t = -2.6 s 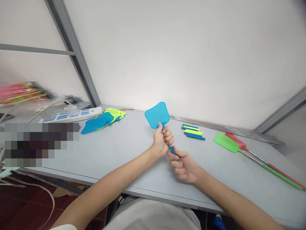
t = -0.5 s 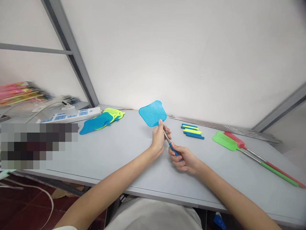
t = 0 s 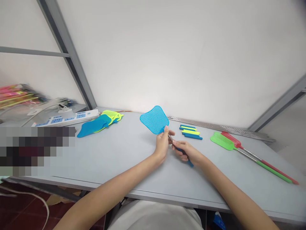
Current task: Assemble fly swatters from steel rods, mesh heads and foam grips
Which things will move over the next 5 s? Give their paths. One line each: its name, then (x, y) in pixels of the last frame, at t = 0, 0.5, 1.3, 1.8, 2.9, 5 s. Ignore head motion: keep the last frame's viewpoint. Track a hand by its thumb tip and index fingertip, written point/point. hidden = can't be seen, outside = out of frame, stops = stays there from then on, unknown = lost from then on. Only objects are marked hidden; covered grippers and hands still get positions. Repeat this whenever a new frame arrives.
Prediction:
blue fly swatter: (164, 132) (169, 131) (163, 129) (165, 129) (195, 126) (237, 142)
left hand: (168, 127)/(174, 134) (175, 132)/(178, 135) (169, 126)/(173, 128) (172, 127)/(175, 129) (187, 145)/(192, 153) (192, 156)/(195, 164)
right hand: (175, 142)/(174, 149) (180, 139)/(180, 140) (187, 132)/(183, 130) (191, 130)/(186, 127) (219, 124)/(213, 126) (246, 133)/(244, 129)

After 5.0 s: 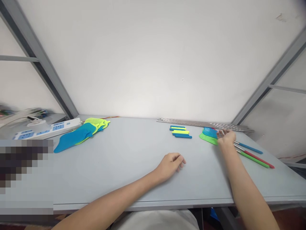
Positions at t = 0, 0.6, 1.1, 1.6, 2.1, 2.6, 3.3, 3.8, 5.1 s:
thin steel rod: hidden hidden hidden (204, 125) (201, 112) (200, 118) (202, 118) (200, 123) (188, 128)
left hand: (182, 157)/(186, 165) (169, 127)/(171, 125) (166, 122)/(166, 120) (157, 120)/(163, 120) (149, 121)/(155, 121) (146, 125)/(150, 126) (142, 127)/(145, 128) (139, 129)/(142, 131) (134, 128)/(133, 129)
right hand: (229, 128)/(227, 125) (196, 131)/(195, 128) (196, 130)/(193, 127) (196, 130)/(193, 127) (197, 129)/(196, 127) (202, 123)/(200, 123) (212, 121)/(207, 119) (211, 122)/(207, 122) (219, 126)/(216, 128)

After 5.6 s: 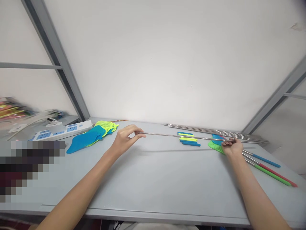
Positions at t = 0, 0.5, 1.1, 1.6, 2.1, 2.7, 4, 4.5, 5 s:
thin steel rod: (199, 138) (199, 139) (200, 139) (209, 136) (213, 147) (205, 139) (220, 139) stops
left hand: (144, 136)/(143, 135) (146, 136)/(142, 138) (146, 135)/(143, 141) (148, 139)/(144, 146) (147, 137)/(143, 143) (142, 132)/(138, 139) (152, 144)/(146, 150) stops
right hand: (233, 139)/(233, 140) (236, 140)/(236, 141) (237, 139)/(235, 140) (217, 129)/(214, 134) (202, 135)/(204, 145) (193, 128)/(197, 138) (199, 132)/(202, 142) stops

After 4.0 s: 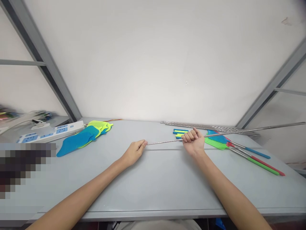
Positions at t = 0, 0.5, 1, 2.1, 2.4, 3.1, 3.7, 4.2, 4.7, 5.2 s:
thin steel rod: (214, 135) (214, 136) (213, 136) (211, 139) (210, 139) (205, 140) (209, 136) (207, 138) (205, 139) (208, 138)

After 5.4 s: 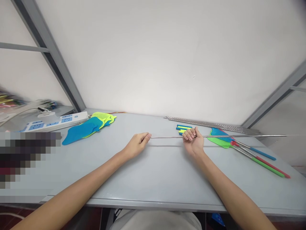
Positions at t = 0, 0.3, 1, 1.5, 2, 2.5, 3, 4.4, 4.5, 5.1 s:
right hand: (195, 127)/(196, 136) (194, 128)/(195, 137) (193, 129)/(195, 137) (192, 129)/(193, 138) (192, 130)/(193, 138) (193, 130)/(192, 139) (195, 130)/(192, 139) stops

